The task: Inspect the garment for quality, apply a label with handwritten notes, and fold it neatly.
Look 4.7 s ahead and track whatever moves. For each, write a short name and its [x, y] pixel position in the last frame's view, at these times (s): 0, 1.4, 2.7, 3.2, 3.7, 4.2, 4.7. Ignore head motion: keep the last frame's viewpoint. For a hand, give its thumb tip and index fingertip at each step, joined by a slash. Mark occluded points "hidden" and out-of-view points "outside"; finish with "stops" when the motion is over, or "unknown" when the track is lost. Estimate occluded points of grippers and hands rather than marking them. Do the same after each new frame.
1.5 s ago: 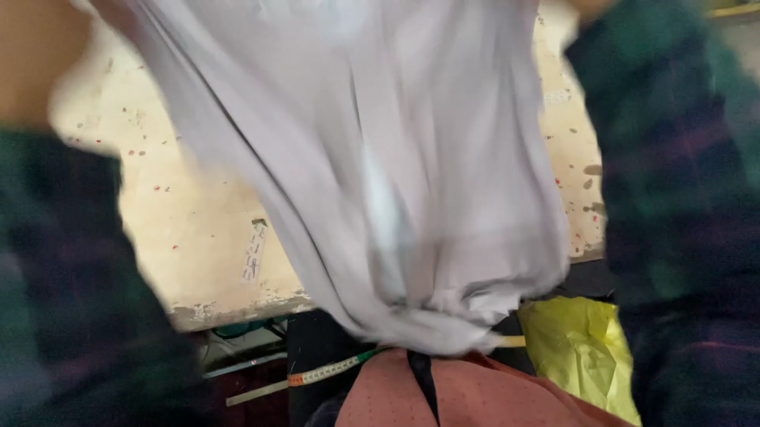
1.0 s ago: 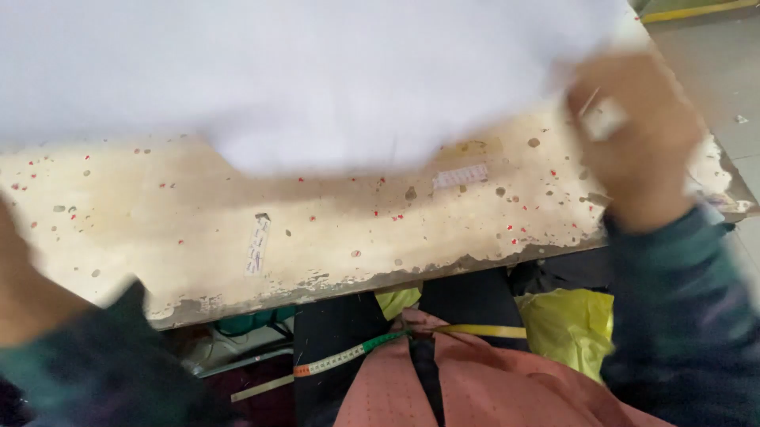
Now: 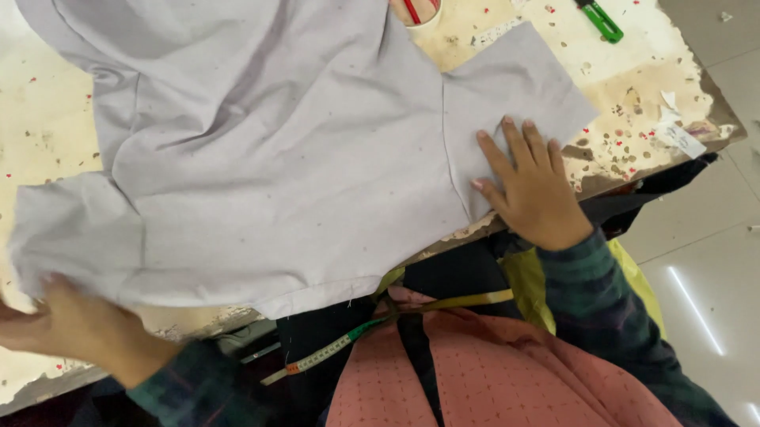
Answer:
grey short-sleeved shirt: [291, 148] [397, 158] [422, 151] [384, 135] [378, 151] [390, 163] [394, 159]
left hand: [58, 279]/outside [374, 276]/[364, 269] [330, 243]/[344, 219] [318, 245]/[334, 253] [321, 258]/[343, 252] [303, 279]/[331, 275] [322, 247]/[319, 251]
right hand: [476, 186]/[481, 134] [486, 176]/[479, 141] [346, 123]/[351, 124] [347, 192]/[346, 187] [358, 235]/[342, 244] [431, 222]/[430, 216] [452, 239]/[461, 239]

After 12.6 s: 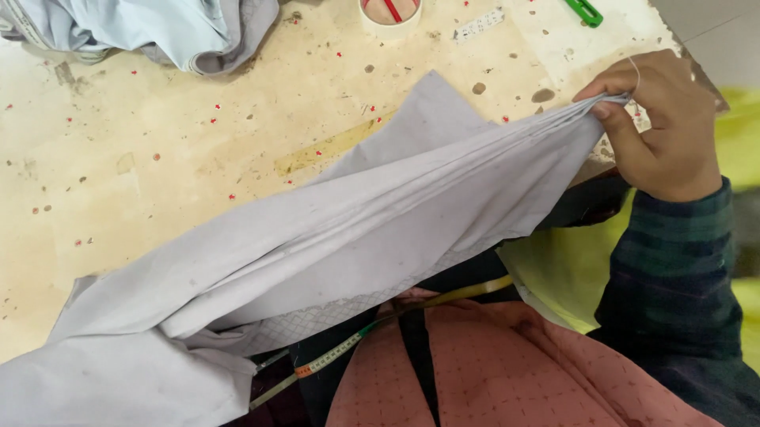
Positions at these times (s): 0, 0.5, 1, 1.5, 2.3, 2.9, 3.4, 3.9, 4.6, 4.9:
grey short-sleeved shirt: [332, 243] [327, 245] [307, 167] [360, 178] [350, 173] [331, 169] [320, 181] [372, 165] [297, 196] [325, 175]
right hand: [599, 101]/[586, 96] [618, 80]/[613, 75] [673, 132]/[671, 117] [304, 311]/[259, 333] [347, 313]/[335, 307] [288, 224]/[293, 232] [438, 126]/[446, 90] [591, 83]/[583, 78] [384, 116]/[377, 120] [379, 158]/[377, 101]

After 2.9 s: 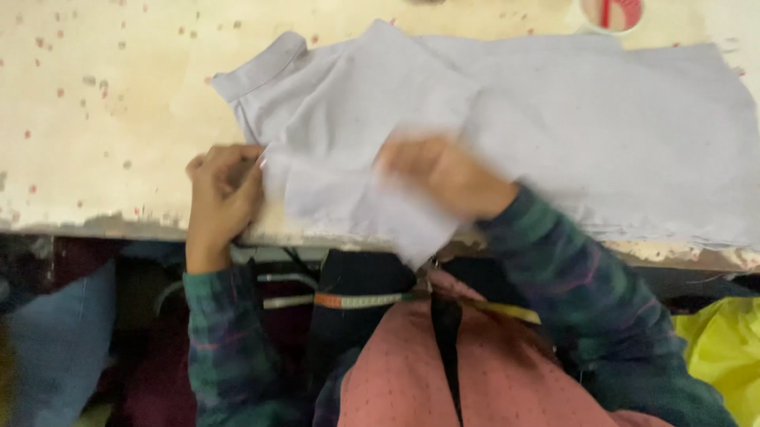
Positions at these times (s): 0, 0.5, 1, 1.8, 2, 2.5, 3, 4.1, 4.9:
grey short-sleeved shirt: [487, 130] [473, 136] [490, 149] [479, 135] [474, 133] [564, 159] outside outside outside
masking tape roll with red core: [610, 12] [610, 12] [610, 12] [610, 12] [610, 12] [610, 12] [610, 12] [610, 12] [697, 44]
red pen: [606, 12] [606, 12] [606, 12] [606, 12] [606, 12] [606, 12] [606, 12] [606, 12] [663, 38]
left hand: [264, 163]/[266, 157] [272, 175]/[274, 169] [286, 173]/[283, 172] [456, 156]/[471, 112] [538, 238]/[581, 201] [581, 171]/[618, 156] outside outside [352, 151]/[341, 152]
right hand: [433, 160]/[430, 170] [630, 141]/[653, 112] [726, 180]/[719, 173] [608, 104]/[561, 107] [543, 144]/[566, 90] [600, 126]/[608, 92] outside [427, 1]/outside [644, 77]/[657, 72]

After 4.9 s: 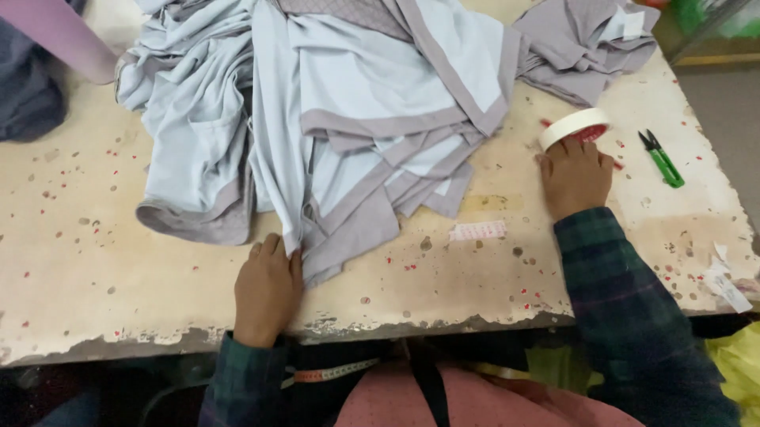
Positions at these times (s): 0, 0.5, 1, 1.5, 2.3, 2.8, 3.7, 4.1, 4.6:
bundle of light blue and grey garments: [321, 107] [282, 166] [290, 160] [271, 162] [328, 150] [324, 192] [317, 191] stops
masking tape roll with red core: [574, 128] [534, 127] [620, 142] [621, 150] stops
red pen: [549, 125] [542, 121] [627, 139] [625, 163] stops
green thread snips: [661, 159] [661, 159] [661, 159] [661, 159] [661, 159] [665, 159] [375, 167] [375, 129] [351, 153]
thin fabric tie strip: hidden [234, 53] [234, 53] [234, 53] [324, 79] [321, 118] [341, 113] [335, 121] [328, 107]
left hand: [298, 253]/[290, 254] [257, 282]/[220, 238] [295, 254]/[283, 250] [310, 246]/[300, 282] [324, 75]/[308, 80] [338, 121]/[306, 113] [344, 137]/[319, 100] [327, 111]/[325, 133] [319, 91]/[309, 112]
right hand: [541, 156]/[552, 150] [540, 152]/[547, 147] [620, 155]/[618, 144] [360, 232]/[364, 171] [400, 335]/[379, 289] [646, 142]/[655, 150] [337, 182]/[346, 178] [352, 128]/[335, 134] [344, 118]/[322, 144]

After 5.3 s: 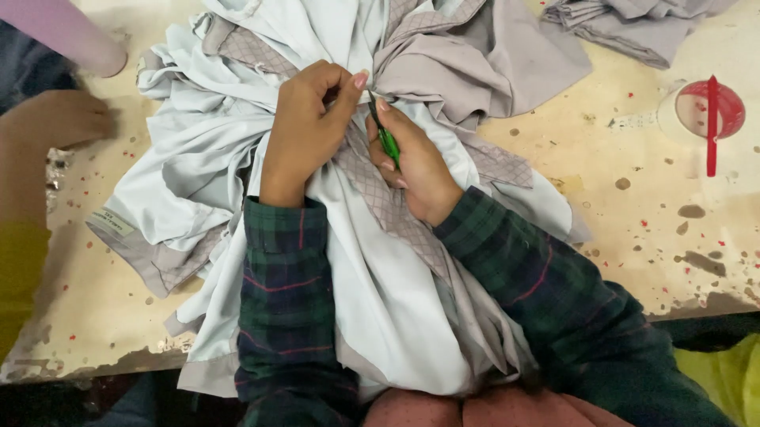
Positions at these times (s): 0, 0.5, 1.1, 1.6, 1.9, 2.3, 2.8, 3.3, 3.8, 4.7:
bundle of light blue and grey garments: [350, 178] [350, 178] [350, 178] [350, 178] [357, 168] [333, 125] [329, 8] outside outside [279, 41]
green thread snips: [382, 130] [384, 129] [419, 116] outside outside stops
thin fabric tie strip: [366, 90] [364, 94] [115, 75] [122, 211] hidden hidden hidden hidden hidden hidden
left hand: [362, 73]/[346, 109] [362, 77]/[351, 110] [123, 75]/[127, 81] [157, 201]/[156, 183] [298, 247]/[273, 186] [364, 218]/[341, 223] outside/[426, 5] outside outside [264, 161]/[250, 129]
right hand: [381, 99]/[371, 136] [381, 96]/[371, 137] [418, 81]/[397, 114] outside [652, 163]/[661, 124] [382, 131]/[365, 78] [416, 3]/outside outside outside [609, 272]/[580, 250]

